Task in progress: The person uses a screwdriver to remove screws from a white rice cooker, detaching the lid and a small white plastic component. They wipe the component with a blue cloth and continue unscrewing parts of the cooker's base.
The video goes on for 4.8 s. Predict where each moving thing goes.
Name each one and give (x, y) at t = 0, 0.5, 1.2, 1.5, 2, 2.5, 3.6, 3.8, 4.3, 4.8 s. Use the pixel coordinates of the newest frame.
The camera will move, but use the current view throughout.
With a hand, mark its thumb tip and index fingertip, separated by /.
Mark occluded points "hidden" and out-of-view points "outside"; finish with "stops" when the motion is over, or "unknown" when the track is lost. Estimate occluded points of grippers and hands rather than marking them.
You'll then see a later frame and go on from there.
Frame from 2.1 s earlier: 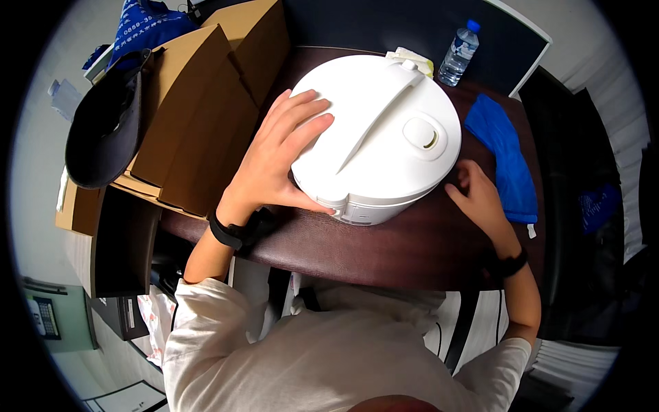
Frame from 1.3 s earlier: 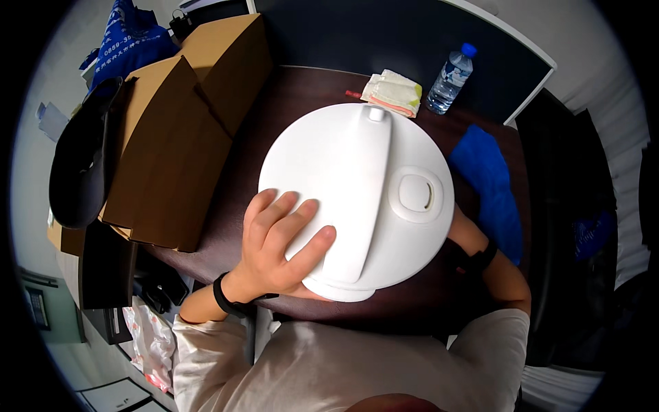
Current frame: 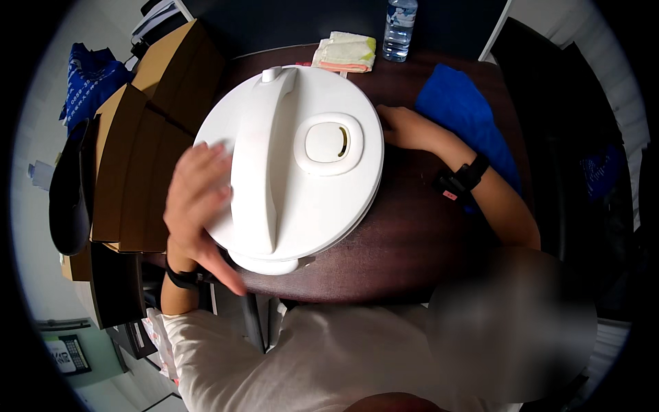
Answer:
white rice cooker: (289, 168) (250, 167) (248, 166) (254, 169) (258, 165) (278, 120) (280, 98) (287, 85) (283, 82) (281, 83)
gray-handled screwdriver: hidden hidden hidden (330, 129) (373, 146) (432, 172) (443, 131) (434, 119) (420, 127) (408, 141)
left hand: (239, 304)/(225, 185) (200, 216)/(187, 177) (210, 215)/(193, 194) (209, 224)/(192, 198) (269, 262)/(221, 180) (316, 162)/(260, 104) (288, 90)/(258, 67) (307, 77)/(275, 58) (324, 117)/(273, 68) (321, 117)/(273, 72)
right hand: (370, 132)/(376, 120) (313, 115)/(317, 126) (320, 147)/(331, 127) (334, 143)/(346, 131) (369, 139)/(377, 133) (441, 190)/(444, 186) (447, 152)/(451, 122) (443, 137)/(445, 112) (417, 140)/(430, 117) (403, 156)/(417, 142)

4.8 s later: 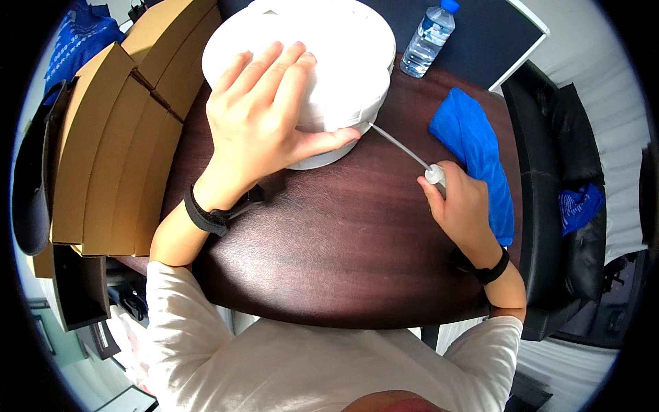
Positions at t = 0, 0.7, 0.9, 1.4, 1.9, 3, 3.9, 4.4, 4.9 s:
gray-handled screwdriver: (426, 168) (415, 173) (422, 170) (437, 163) (438, 177) (400, 208) (414, 179) (415, 185) (409, 189)
right hand: (418, 183)/(435, 170) (406, 190)/(421, 182) (414, 185)/(426, 178) (426, 180)/(445, 164) (433, 199)/(435, 202) (414, 209)/(390, 239) (402, 196)/(420, 189) (413, 198)/(412, 212) (408, 200)/(403, 216)

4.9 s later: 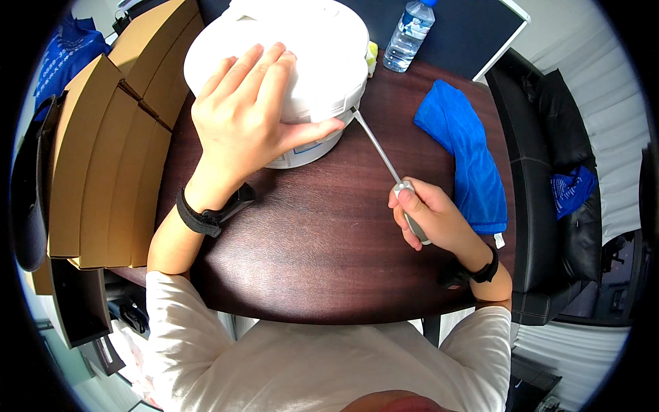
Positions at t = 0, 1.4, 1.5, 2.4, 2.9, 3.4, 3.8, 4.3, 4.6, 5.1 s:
white rice cooker: (280, 75) (282, 81) (284, 81) (282, 83) (286, 95) (287, 93) (287, 94) (294, 89) (293, 85) (291, 84)
gray-handled screwdriver: (397, 181) (380, 178) (383, 178) (393, 168) (402, 191) (403, 196) (402, 196) (418, 163) (435, 138) (413, 170)
small dark screw: (353, 109) (344, 107) (345, 108) (342, 108) (340, 141) (344, 145) (348, 149) (347, 124) (353, 118) (356, 119)
left hand: (327, 114)/(287, 61) (341, 56)/(303, 28) (345, 58)/(301, 36) (347, 63)/(305, 36) (340, 95)/(298, 55) (323, 172)/(296, 57) (325, 157)/(294, 60) (333, 127)/(307, 45) (334, 119)/(309, 42) (337, 123)/(310, 41)
right hand: (398, 192)/(394, 208) (373, 158)/(379, 202) (372, 163)/(379, 203) (381, 156)/(395, 198) (388, 189)/(400, 208) (390, 193)/(405, 212) (390, 195)/(406, 211) (396, 163)/(418, 173) (415, 138)/(443, 146) (396, 162)/(412, 189)

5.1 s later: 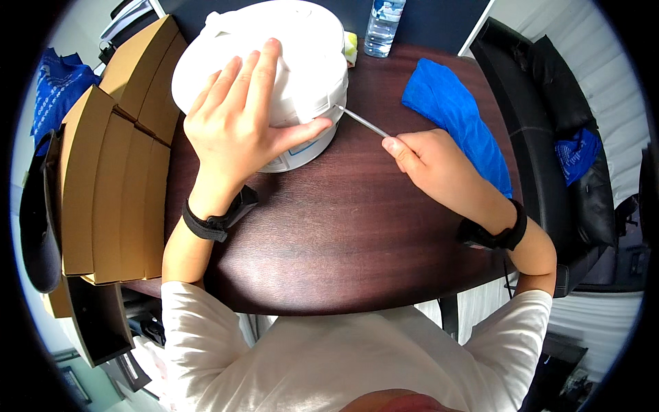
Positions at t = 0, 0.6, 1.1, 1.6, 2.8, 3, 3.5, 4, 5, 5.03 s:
gray-handled screwdriver: (402, 147) (414, 121) (387, 155) (411, 122) (414, 123) (402, 147) (397, 149) (401, 138) (398, 144) (399, 144)
right hand: (382, 141)/(404, 167) (394, 125)/(421, 130) (375, 150)/(393, 187) (391, 125)/(414, 129) (394, 126)/(419, 130) (382, 145)/(403, 163) (379, 145)/(394, 170) (381, 138)/(405, 150) (377, 141)/(391, 164) (378, 140)/(395, 158)

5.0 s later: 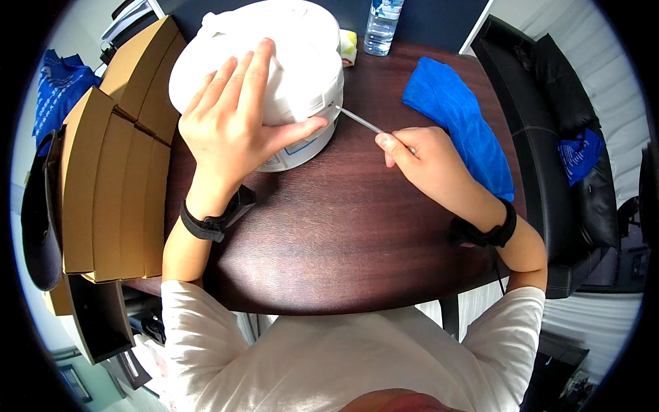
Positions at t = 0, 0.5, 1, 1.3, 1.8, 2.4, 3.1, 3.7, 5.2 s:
gray-handled screwdriver: (397, 143) (407, 132) (400, 138) (399, 138) (401, 137) (408, 123) (392, 153) (375, 172) (385, 155)
right hand: (377, 140)/(394, 158) (375, 131)/(410, 144) (371, 126)/(403, 159) (371, 126)/(403, 158) (370, 127)/(403, 157) (377, 124)/(410, 133) (374, 136)/(398, 177) (361, 137)/(372, 189) (364, 135)/(385, 170)

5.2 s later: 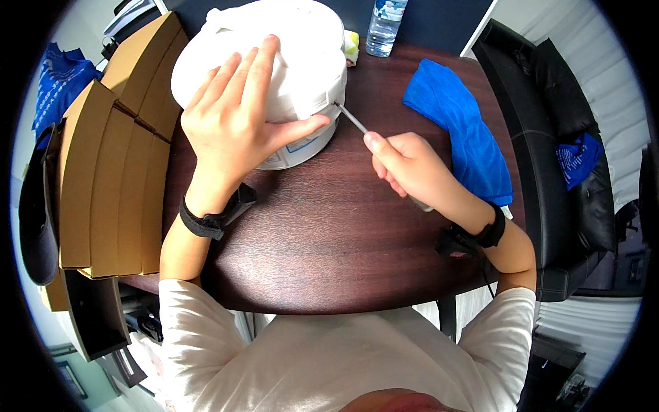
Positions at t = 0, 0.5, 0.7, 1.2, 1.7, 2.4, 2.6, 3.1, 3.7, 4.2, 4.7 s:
gray-handled screwdriver: (386, 154) (413, 120) (395, 121) (360, 118) (359, 119) (359, 118) (360, 118) (361, 116) (360, 114) (360, 113) (388, 120)
right hand: (365, 134)/(385, 170) (385, 122)/(412, 133) (355, 126)/(372, 135) (335, 117)/(345, 104) (332, 116)/(343, 107) (331, 113)/(345, 103) (331, 112)/(347, 105) (331, 112)/(344, 105) (330, 110)/(344, 102) (330, 109)/(345, 102) (363, 119)/(374, 118)

